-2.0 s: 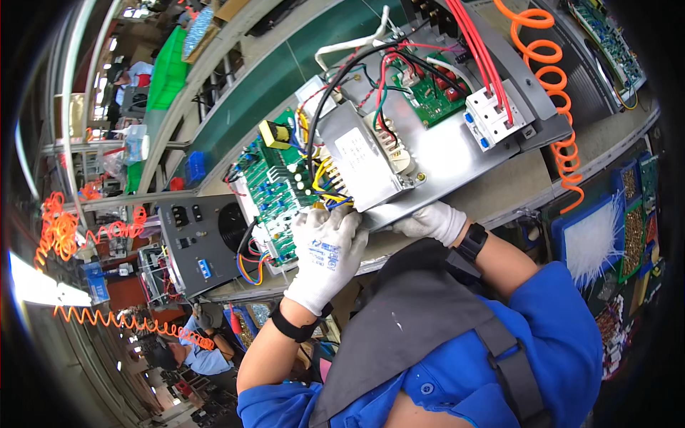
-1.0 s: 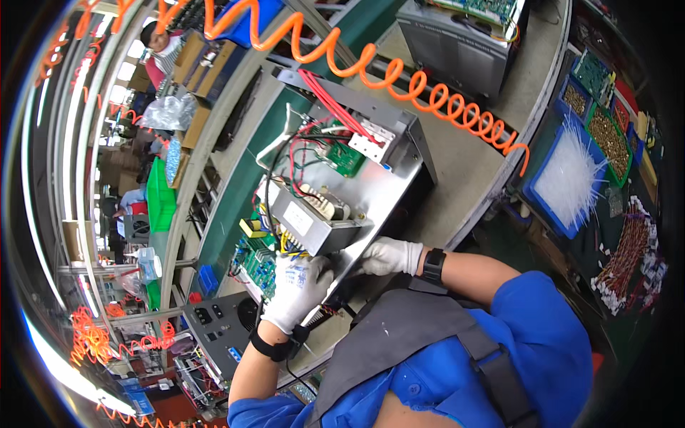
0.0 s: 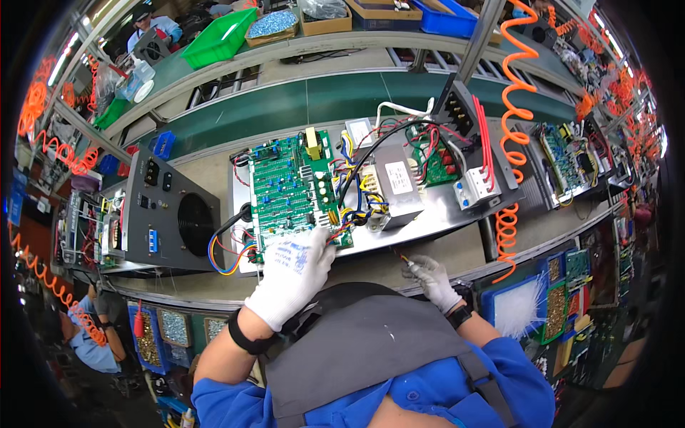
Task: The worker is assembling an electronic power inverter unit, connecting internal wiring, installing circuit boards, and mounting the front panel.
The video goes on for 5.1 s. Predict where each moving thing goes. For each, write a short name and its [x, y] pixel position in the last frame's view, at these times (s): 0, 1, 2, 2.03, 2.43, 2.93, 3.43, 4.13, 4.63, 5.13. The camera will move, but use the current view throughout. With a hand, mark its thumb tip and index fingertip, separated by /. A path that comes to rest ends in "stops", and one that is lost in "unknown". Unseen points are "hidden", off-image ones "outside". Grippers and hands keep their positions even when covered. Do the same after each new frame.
twisted multicolored wire harness: [340, 230] [360, 231] [349, 186] [352, 187] [351, 177] [329, 134] [339, 166] [344, 168] [337, 168] [337, 168]
left hand: [334, 248]/[328, 236] [324, 153]/[333, 149] [342, 175]/[344, 179] [342, 175]/[343, 180] [350, 171]/[348, 170] [320, 125]/[324, 125] [312, 145]/[318, 126] [313, 153]/[318, 127] [300, 162]/[304, 131] [326, 283]/[340, 271]
right hand: [412, 265]/[409, 259] [364, 247]/[366, 241] [352, 216]/[350, 225] [352, 217]/[350, 224] [344, 240]/[362, 215] [345, 126]/[348, 118] [339, 150]/[355, 151] [340, 149]/[347, 146] [327, 136]/[335, 131] [380, 257]/[374, 255]

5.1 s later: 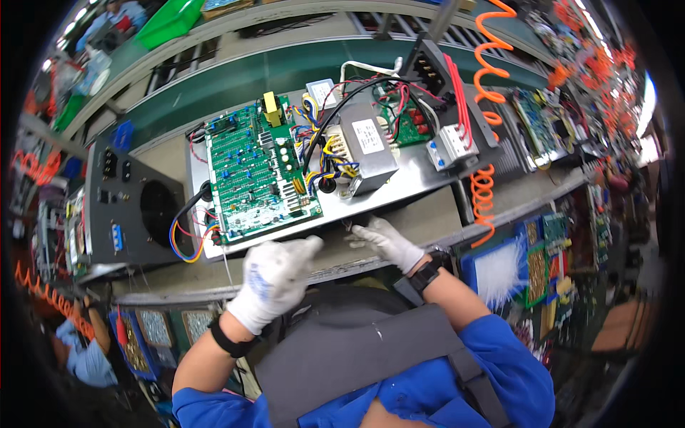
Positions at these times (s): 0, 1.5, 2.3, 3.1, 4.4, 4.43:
bunch of white cable ties: hidden hidden hidden [512, 242] [389, 267] [390, 265]
left hand: [301, 261]/[315, 246] [316, 196]/[310, 200] [318, 199]/[311, 192] [310, 292]/[307, 281] [399, 276]/[400, 277] [398, 276]/[399, 277]
right hand: [355, 228]/[349, 227] [349, 189]/[337, 183] [358, 188]/[337, 176] [512, 245]/[515, 245] [396, 252]/[390, 244] [396, 251]/[390, 243]

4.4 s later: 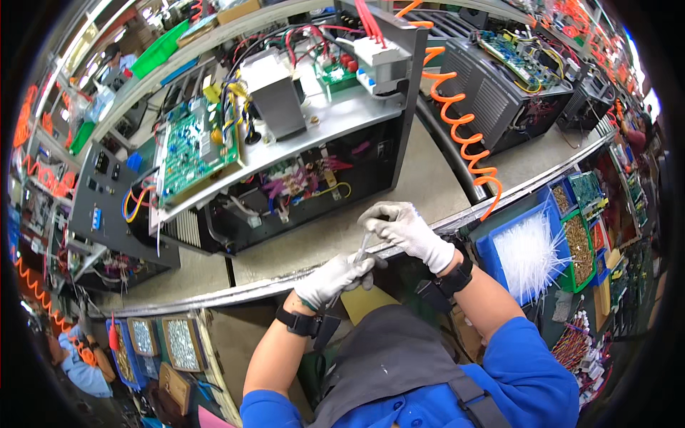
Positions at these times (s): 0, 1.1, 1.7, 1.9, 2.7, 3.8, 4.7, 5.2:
bunch of white cable ties: [363, 248] [363, 192] [365, 151] [375, 182] [364, 157] [354, 177] [327, 240] [281, 228]
left hand: [373, 259]/[383, 266] [352, 202]/[353, 192] [357, 164]/[354, 155] [363, 168]/[360, 162] [369, 169]/[364, 169] [363, 179]/[361, 195] [317, 251]/[313, 244] [283, 225]/[275, 232]
right hand: [366, 227]/[361, 221] [378, 185]/[374, 180] [375, 162]/[374, 159] [376, 168]/[378, 164] [384, 168]/[381, 161] [379, 183]/[376, 177] [336, 229]/[335, 227] [306, 214]/[295, 213]

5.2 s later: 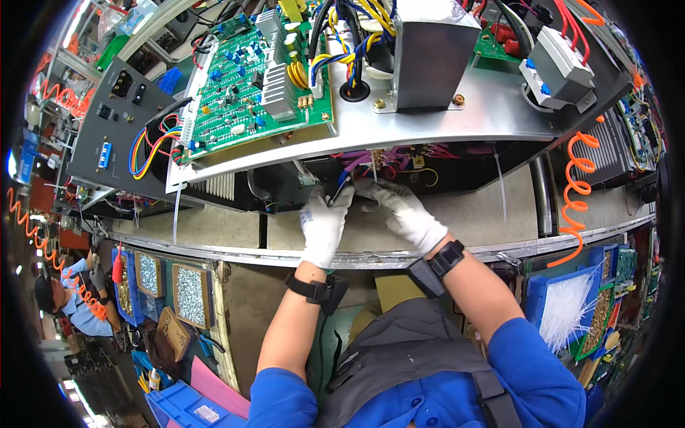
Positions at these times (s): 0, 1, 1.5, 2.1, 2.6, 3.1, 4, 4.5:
bunch of white cable ties: [338, 195] [334, 220] [346, 220] [357, 220] [361, 221] [362, 225] [361, 242] [339, 227]
white cable tie: [375, 171] [389, 205] [369, 189] [359, 183] [353, 174] [349, 182] [352, 186] [343, 191]
left hand: [341, 192]/[329, 196] [345, 196]/[344, 203] [347, 197]/[346, 197] [352, 199]/[346, 191] [349, 197]/[348, 198] [350, 197]/[362, 189] [360, 201]/[358, 202] [345, 205]/[344, 214]
right hand: [376, 191]/[361, 182] [407, 217]/[404, 216] [396, 201]/[393, 198] [389, 194]/[388, 196] [371, 188]/[371, 188] [380, 191]/[377, 186] [380, 192]/[381, 183] [366, 204]/[367, 200]

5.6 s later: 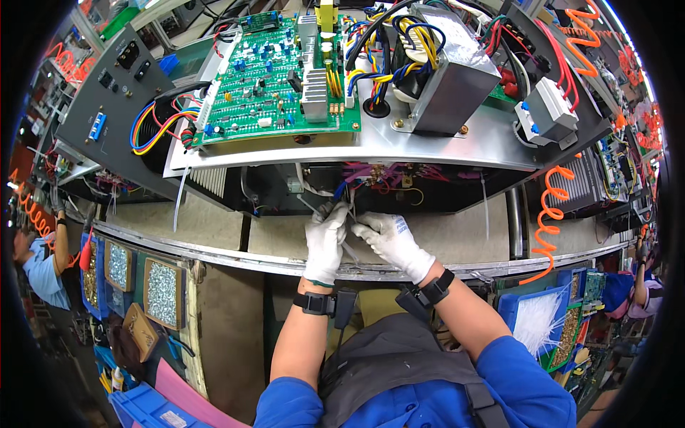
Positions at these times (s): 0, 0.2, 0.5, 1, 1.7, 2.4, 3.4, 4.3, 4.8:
bunch of white cable ties: [334, 231] [334, 233] [332, 230] [316, 217] [325, 213] hidden hidden hidden hidden
white cable tie: hidden hidden hidden hidden hidden [376, 242] [375, 191] [352, 200] [356, 202]
left hand: [343, 210]/[347, 207] [346, 214]/[348, 210] [350, 214]/[348, 213] [335, 211]/[334, 218] [344, 202]/[345, 210] [317, 229]/[310, 218] [359, 205]/[347, 215] [338, 211]/[334, 207] [352, 214]/[351, 214]
right hand: [355, 228]/[357, 229] [355, 227]/[356, 226] [356, 224]/[359, 225] [334, 291]/[341, 289] [341, 227]/[349, 230] [384, 235]/[377, 235] [390, 202]/[386, 192] [363, 205]/[360, 192] [371, 207]/[364, 196]

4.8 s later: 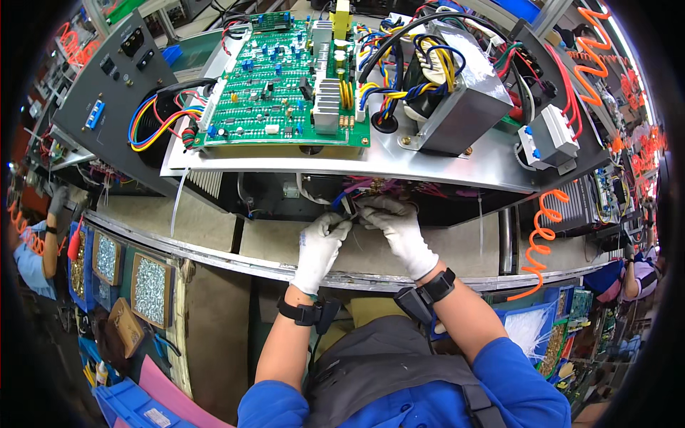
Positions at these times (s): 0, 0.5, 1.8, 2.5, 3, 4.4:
white cable tie: [352, 212] [347, 218] [345, 208] [342, 231] hidden hidden
left hand: [348, 224]/[347, 223] [345, 218]/[340, 217] [280, 318]/[287, 313] [354, 306]/[350, 286] [275, 253]/[279, 243] [361, 196]/[359, 203]
right hand: [367, 218]/[361, 206] [357, 227]/[355, 224] [345, 194]/[346, 202] [342, 310]/[338, 302] [413, 271]/[410, 260] [501, 72]/[487, 76]

